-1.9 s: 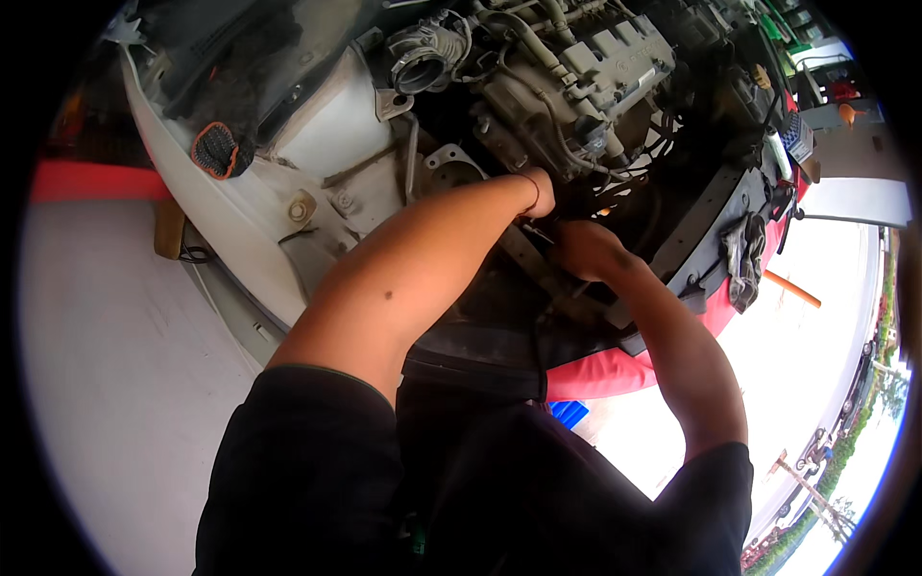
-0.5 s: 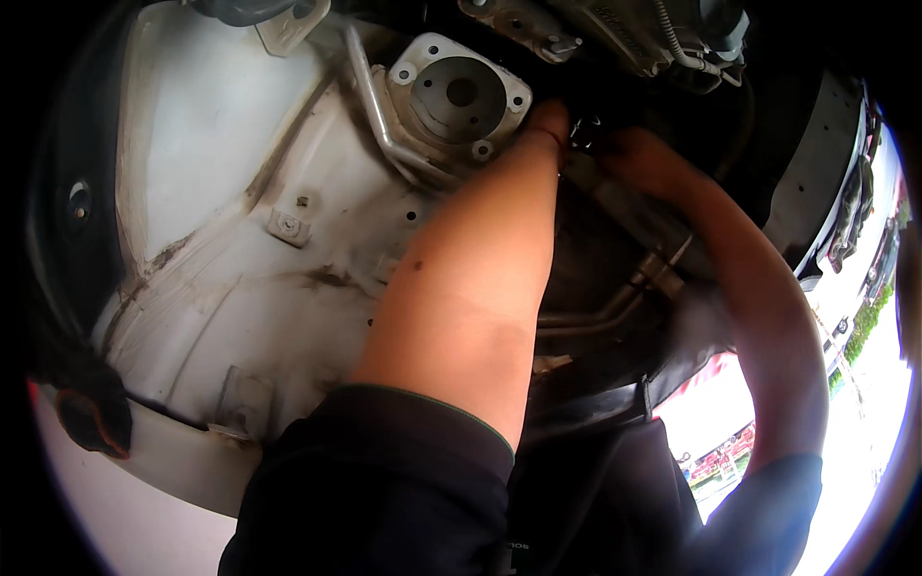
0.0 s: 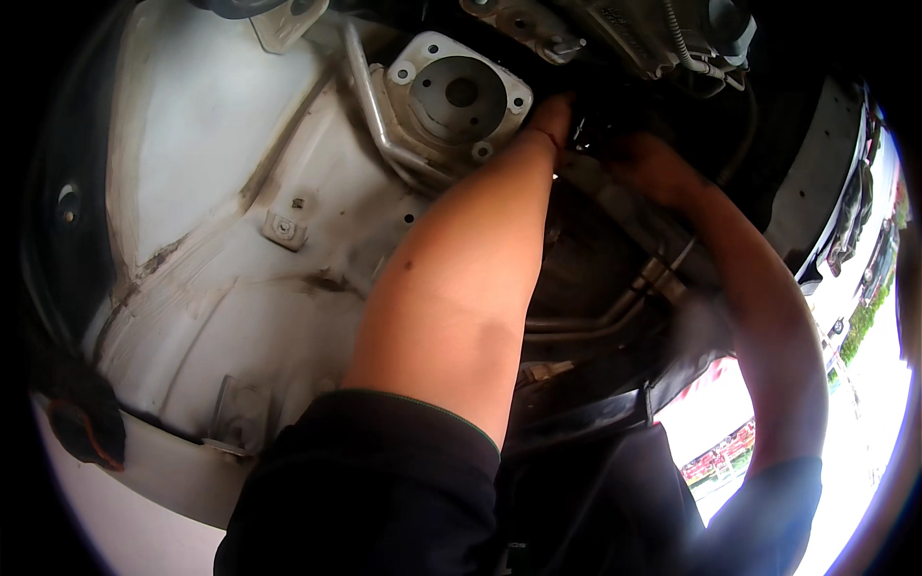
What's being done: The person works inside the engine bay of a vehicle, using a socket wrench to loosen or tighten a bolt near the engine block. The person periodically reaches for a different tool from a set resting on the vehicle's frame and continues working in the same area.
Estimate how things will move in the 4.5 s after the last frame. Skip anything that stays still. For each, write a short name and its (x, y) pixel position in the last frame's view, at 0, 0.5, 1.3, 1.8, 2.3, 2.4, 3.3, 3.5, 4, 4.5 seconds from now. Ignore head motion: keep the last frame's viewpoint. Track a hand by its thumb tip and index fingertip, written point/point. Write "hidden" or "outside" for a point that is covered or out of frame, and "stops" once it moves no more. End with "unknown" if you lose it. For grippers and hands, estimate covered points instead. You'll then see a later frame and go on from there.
metal socket wrench: (585, 150) (585, 144) hidden hidden (589, 130) (583, 128) (591, 128) (572, 126) (592, 151) (590, 125)
left hand: (576, 90)/(591, 100) (573, 95)/(587, 103) (579, 128)/(572, 130) (583, 124)/(576, 116) (578, 98)/(587, 106) (567, 97)/(575, 102) (570, 99)/(579, 105) (549, 100)/(556, 99) (577, 94)/(591, 95) (579, 97)/(590, 100)
right hand: (612, 166)/(609, 159) (603, 163)/(603, 157) (605, 159)/(604, 153) (607, 163)/(609, 156) (611, 147)/(610, 141) (604, 143)/(602, 137) (608, 157)/(610, 148) (597, 141)/(603, 137) (616, 159)/(621, 151) (611, 149)/(611, 153)

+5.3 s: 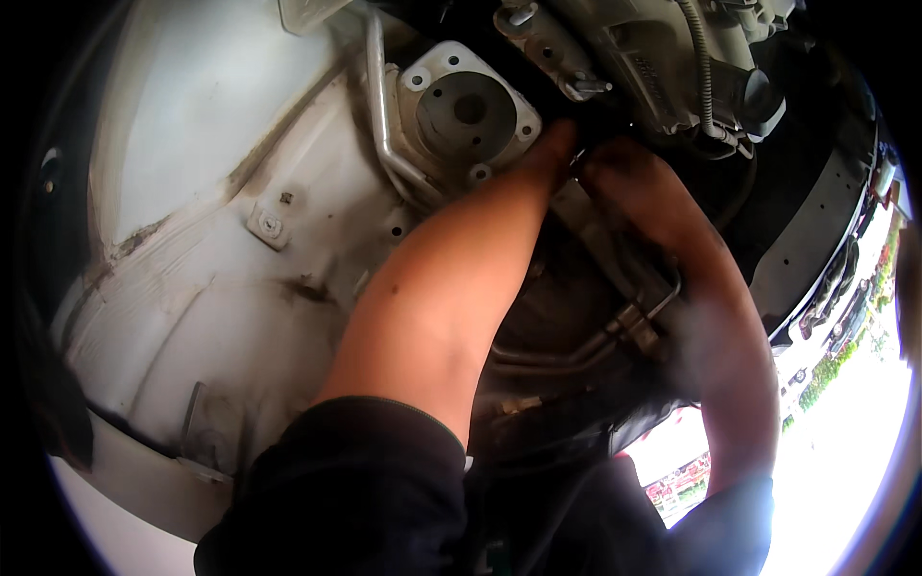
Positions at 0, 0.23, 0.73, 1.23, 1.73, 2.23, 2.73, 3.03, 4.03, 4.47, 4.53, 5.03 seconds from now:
metal socket wrench: (578, 161) (570, 163) (570, 179) (581, 176) (590, 187) (576, 170) (592, 179) (580, 182) (580, 184) (585, 169) (609, 182) hidden
left hand: (574, 126)/(588, 129) (567, 132)/(574, 137) (568, 129)/(578, 136) (574, 135)/(580, 142) (565, 158)/(564, 158) (582, 156)/(583, 149) (572, 175)/(578, 161) (586, 155)/(586, 153) (577, 147)/(583, 152) (571, 145)/(574, 152) (574, 149)/(578, 157) (542, 136)/(542, 135)
right hand: (598, 192)/(597, 180) (587, 194)/(592, 179) (591, 203)/(602, 200) (596, 203)/(610, 194) (600, 204)/(606, 198) (596, 191)/(597, 192) (604, 198)/(617, 197) (599, 202)/(607, 193) (601, 203)/(607, 202) (574, 193)/(580, 188) (588, 200)/(589, 194) (585, 188)/(590, 180)

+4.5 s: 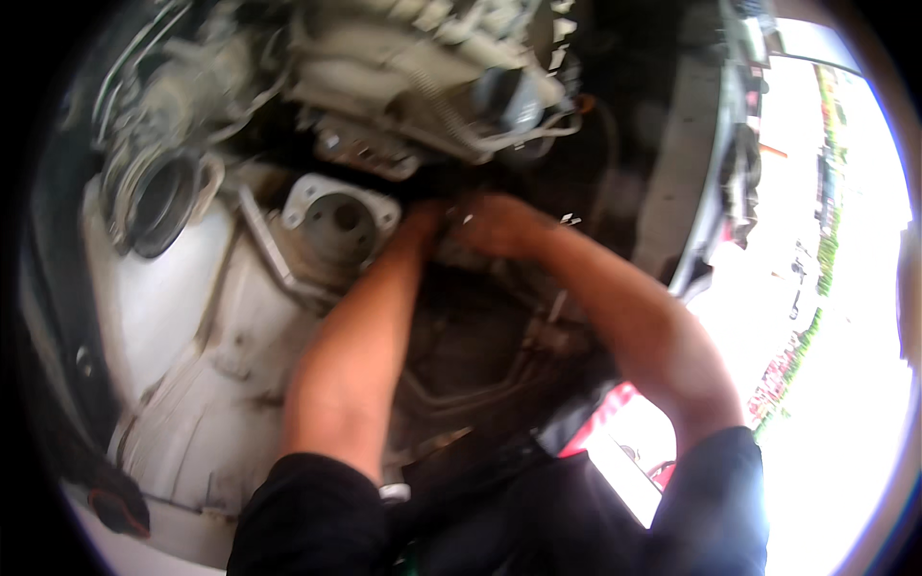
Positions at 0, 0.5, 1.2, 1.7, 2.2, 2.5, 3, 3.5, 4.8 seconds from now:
metal socket wrench: (461, 217) hidden hidden hidden hidden (456, 229) (417, 235) (451, 233) (430, 238)
left hand: (431, 202)/(440, 206) (410, 202)/(412, 199) (409, 187)/(409, 184) (415, 204)/(413, 198) (428, 209)/(425, 204) (451, 216)/(445, 201) (439, 204)/(437, 192) (450, 210)/(445, 198) (443, 215)/(440, 199)
right hand: (448, 244)/(452, 236) (447, 233)/(452, 222) (439, 224)/(445, 216) (444, 237)/(453, 228) (465, 253)/(464, 242) (486, 240)/(479, 229) (442, 244)/(445, 230) (463, 247)/(465, 229) (450, 246)/(456, 225)

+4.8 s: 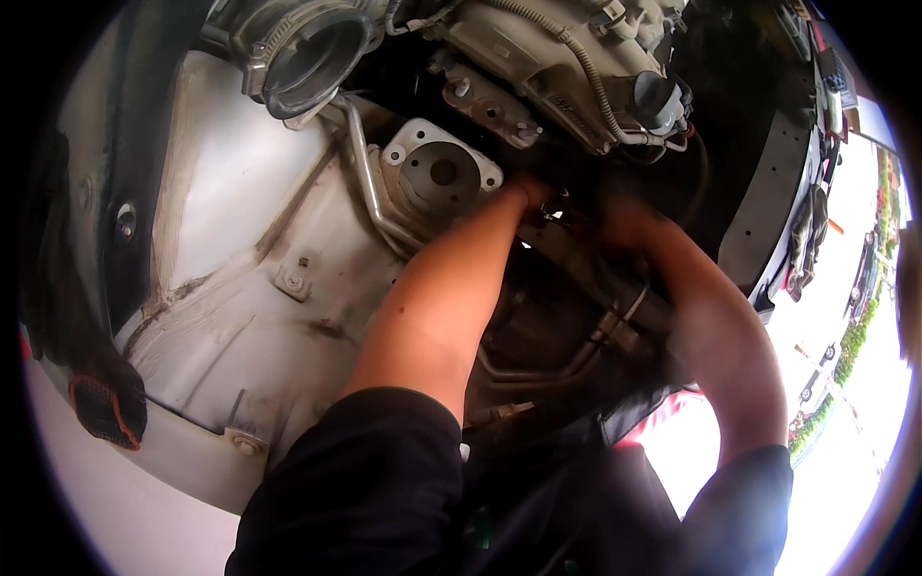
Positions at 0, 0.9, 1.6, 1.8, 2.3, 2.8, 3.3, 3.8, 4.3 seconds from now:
metal socket wrench: (562, 220) hidden (546, 207) (579, 219) (562, 219) (562, 220) (561, 221) hidden hidden
left hand: (560, 208)/(560, 193) (562, 209)/(563, 203) (549, 211)/(551, 196) (578, 216)/(576, 201) (547, 211)/(550, 202) (574, 203)/(569, 202) (560, 206)/(560, 201) (564, 193)/(563, 195) (573, 206)/(572, 203)
right hand: (581, 234)/(586, 219) (567, 223)/(569, 226) (570, 219)/(571, 218) (607, 231)/(609, 234) (579, 242)/(581, 238) (570, 226)/(572, 214) (575, 231)/(579, 228) (558, 222)/(555, 211) (549, 217)/(548, 197)

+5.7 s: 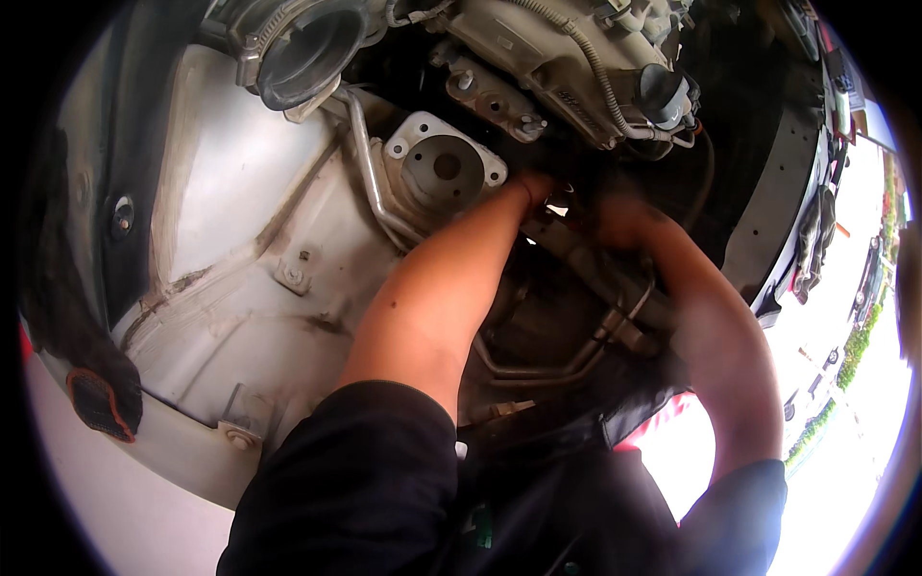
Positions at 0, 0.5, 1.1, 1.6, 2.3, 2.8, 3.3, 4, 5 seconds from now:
metal socket wrench: (562, 215) (547, 212) (550, 206) (553, 200) (529, 210) (547, 217) (549, 211) (544, 215) hidden
right hand: (569, 231)/(575, 211) (561, 228)/(563, 210) (546, 215)/(546, 203) (562, 214)/(560, 216) (542, 219)/(544, 234) (558, 227)/(564, 214) (564, 230)/(566, 212) (555, 228)/(562, 213) (553, 217)/(561, 214)

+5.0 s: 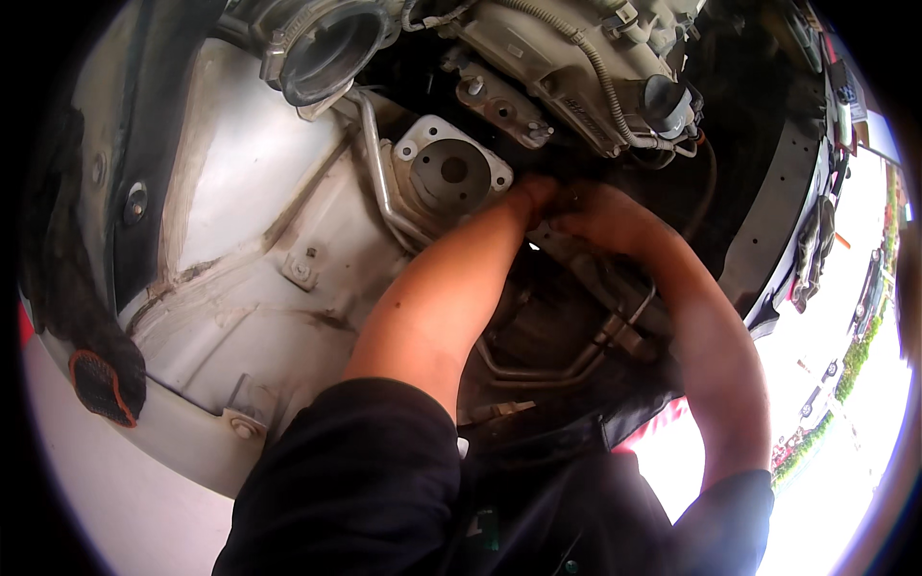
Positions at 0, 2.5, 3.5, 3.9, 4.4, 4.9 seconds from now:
left hand: (572, 207)/(571, 203) (540, 179)/(534, 175) (536, 187)/(525, 185) (545, 182)/(538, 180) (563, 200)/(556, 198) (555, 185)/(552, 171)
right hand: (574, 224)/(580, 223) (544, 217)/(548, 221) (584, 230)/(585, 220) (595, 228)/(593, 229) (578, 237)/(582, 231) (588, 244)/(599, 241)

